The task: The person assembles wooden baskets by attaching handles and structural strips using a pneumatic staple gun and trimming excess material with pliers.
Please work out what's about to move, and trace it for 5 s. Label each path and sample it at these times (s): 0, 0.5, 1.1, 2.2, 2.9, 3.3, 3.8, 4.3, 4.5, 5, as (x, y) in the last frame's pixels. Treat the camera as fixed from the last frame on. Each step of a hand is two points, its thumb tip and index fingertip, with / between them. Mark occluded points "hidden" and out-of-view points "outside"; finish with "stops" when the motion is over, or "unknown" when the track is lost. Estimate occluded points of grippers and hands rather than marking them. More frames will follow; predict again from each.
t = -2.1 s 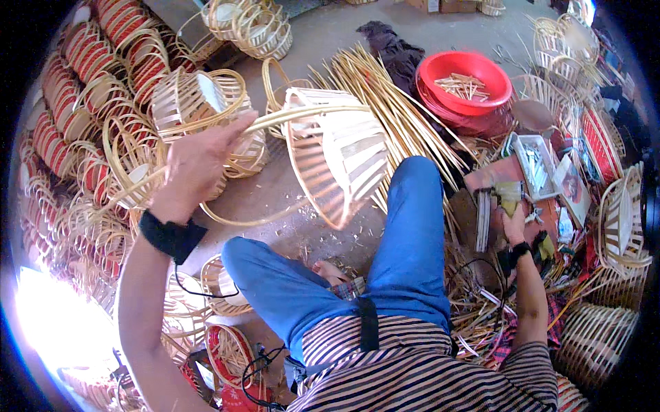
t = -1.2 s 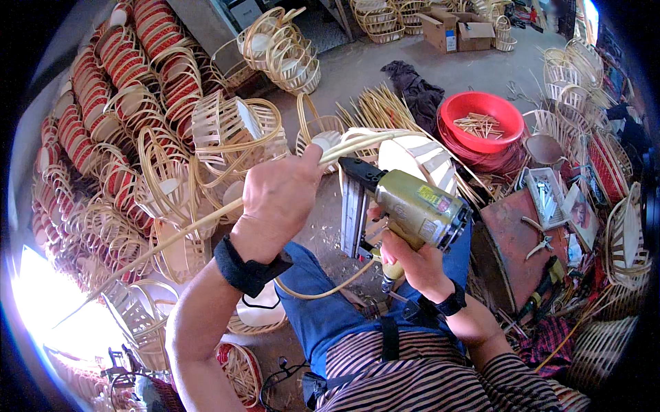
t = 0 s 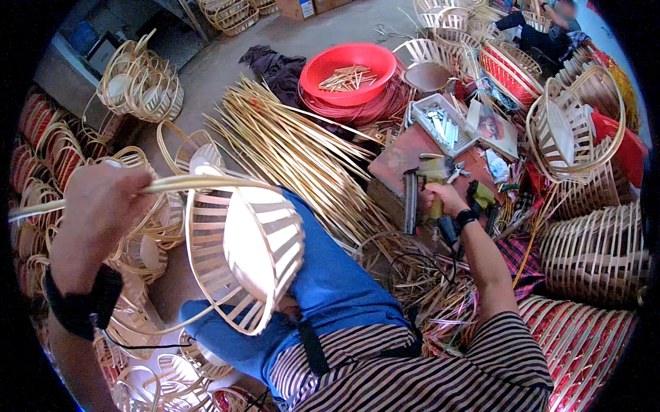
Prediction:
oval slatted wooden basket with handle: (243, 252) (262, 256) (256, 265) (253, 261) (238, 277) (235, 279) (233, 278) (233, 280) (240, 271) (235, 276)
left hand: (148, 186)/(142, 176) (219, 168)/(213, 159) (101, 242)/(95, 252) (146, 228)/(136, 198) (153, 245)/(145, 216) (167, 241)/(151, 206) (167, 219)/(155, 231) (158, 209)/(146, 220) (164, 201)/(140, 175) (161, 229)/(157, 209)
right hand: (428, 171)/(427, 172) (391, 104)/(394, 108) (210, 179)/(230, 173) (214, 160)/(235, 132) (208, 191)/(223, 173) (214, 189)/(220, 175) (196, 185)/(209, 162) (186, 169)/(206, 146) (201, 176)/(212, 147) (199, 190)/(206, 173)

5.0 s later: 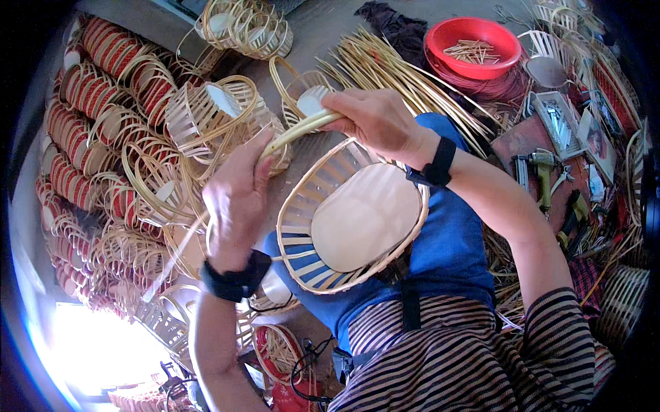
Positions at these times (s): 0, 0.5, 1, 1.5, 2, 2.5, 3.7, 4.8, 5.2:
oval slatted wooden basket with handle: (353, 214) (366, 206) (349, 214) (352, 217) (350, 218) (349, 217) (334, 228) (326, 235) (321, 245)
olive-green pneumatic staple gun: (537, 170) (537, 170) (538, 173) (515, 155) (438, 163) (437, 161) (382, 182) (366, 219) (341, 248)
left hand: (281, 148)/(280, 127) (260, 153)/(261, 132) (286, 155)/(278, 142) (313, 140)/(304, 131) (323, 135)/(310, 132) (323, 136)/(310, 130) (304, 133)/(294, 116) (253, 150)/(238, 120) (253, 171)/(234, 151)
right hand: (332, 117)/(344, 102) (388, 119)/(399, 83) (544, 174)/(556, 165) (512, 162)/(509, 157) (437, 173)/(427, 152) (432, 174)/(425, 160) (392, 203)/(388, 185) (396, 204)/(388, 191) (355, 226)/(341, 179)

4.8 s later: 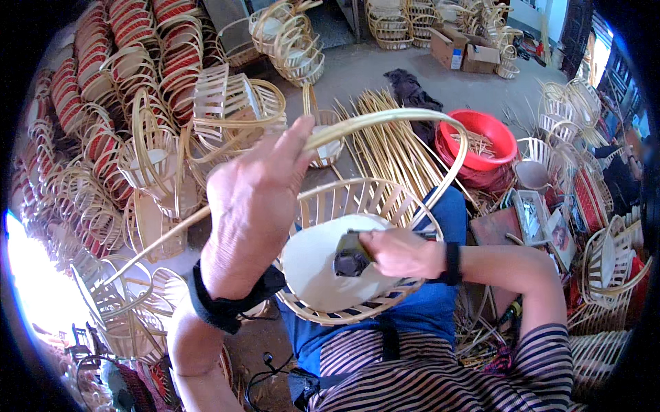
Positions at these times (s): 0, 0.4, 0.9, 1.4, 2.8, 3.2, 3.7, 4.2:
oval slatted wooden basket with handle: (353, 250) (334, 261) (353, 255) (355, 279) (362, 252) (369, 248) stops
olive-green pneumatic staple gun: (359, 252) (363, 266) (363, 266) (363, 266) (375, 249) (431, 199) (448, 178) (412, 235)
left hand: (312, 149)/(312, 115) (292, 169)/(282, 141) (270, 194)/(264, 170) (271, 197)/(267, 185) (308, 221)/(308, 226) (324, 202)/(319, 204) (330, 198)/(323, 207) (342, 186)/(328, 192)
right hand: (380, 248)/(375, 235) (359, 254)/(356, 209) (304, 160)/(328, 139) (289, 252)/(264, 169) (388, 255)/(388, 238) (436, 222)/(432, 200) (446, 203)/(442, 180) (422, 253)/(418, 204)

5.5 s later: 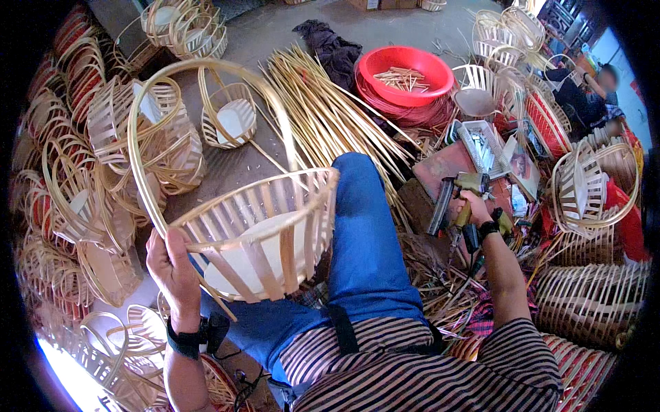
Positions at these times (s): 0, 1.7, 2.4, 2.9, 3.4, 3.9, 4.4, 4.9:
oval slatted wooden basket with handle: (258, 235) (265, 264) (292, 238) (298, 236) (286, 222) (295, 237) (300, 232) (297, 232)
yellow and black pneumatic nail gun: (499, 225) (499, 225) (499, 225) (499, 225) (499, 225) (501, 225) (513, 200) (392, 261)
long thin bamboo strip: hidden (373, 192) (230, 177) (229, 170) (204, 161) (233, 175) (255, 172) (259, 189)
left hand: (174, 222)/(187, 238) (220, 276)/(205, 251) (272, 199)/(267, 175) (229, 147)/(255, 152) (275, 244)/(257, 190) (309, 245)/(284, 188) (326, 232)/(295, 175) (317, 230)/(287, 173)
right hand: (468, 184)/(464, 185) (406, 225)/(402, 226) (310, 281)/(318, 283) (306, 276)/(318, 277) (283, 276)/(289, 275) (476, 206)/(479, 206) (501, 204)/(500, 205) (404, 279)/(393, 260)

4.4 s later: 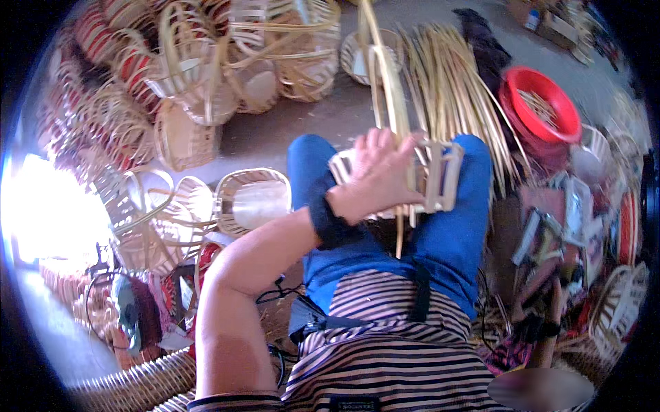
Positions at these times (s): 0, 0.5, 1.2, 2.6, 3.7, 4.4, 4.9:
oval slatted wooden basket with handle: (402, 177) (402, 174) (408, 171) (403, 167) (396, 191) (397, 181) (362, 188)
yellow and black pneumatic nail gun: (567, 270) (472, 246) (460, 241) (458, 244) (475, 188) (511, 221) (545, 290)
long thin bamboo strip: (390, 103) (388, 119) (395, 117) (404, 132) (400, 116) (394, 106) (299, 60)
left hand: (424, 191)/(425, 125) (419, 184)/(422, 119) (420, 184)/(421, 109) (408, 118)/(401, 75) (411, 104)/(425, 123) (397, 95)/(408, 111) (327, 24)/(338, 12)
right hand: (557, 266)/(555, 267) (469, 269)/(471, 247) (457, 263)/(458, 243) (452, 266)/(453, 238) (468, 216)/(466, 193) (501, 242)/(502, 221) (539, 280)/(555, 273)

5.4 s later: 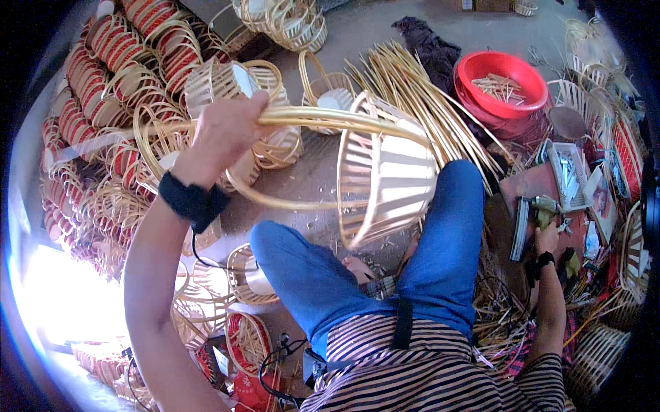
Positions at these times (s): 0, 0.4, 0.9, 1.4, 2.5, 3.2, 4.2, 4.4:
oval slatted wooden basket with handle: (384, 173) (387, 158) (402, 136) (408, 138) (391, 214) (388, 217) (377, 220) (384, 222)
olive-green pneumatic staple gun: (536, 216) (541, 207) (434, 205) (413, 200) (539, 215) (524, 253) stops
long thin bamboo strip: (263, 118) (274, 135) (271, 166) (278, 171) (289, 70) (260, 127) (275, 152) (285, 149)
left hand: (277, 112)/(273, 102) (286, 133)/(295, 100) (317, 141)/(318, 110) (319, 146)/(313, 117) (382, 109)/(397, 102) (269, 124)/(255, 116) (293, 157)/(286, 116) (300, 154)/(296, 111)
right hand: (543, 222)/(555, 215) (534, 200)/(539, 201) (423, 223)/(412, 209) (392, 223)/(390, 203) (550, 186)/(555, 188) (387, 128)/(406, 127) (384, 157)/(393, 100) (348, 131)/(365, 101)

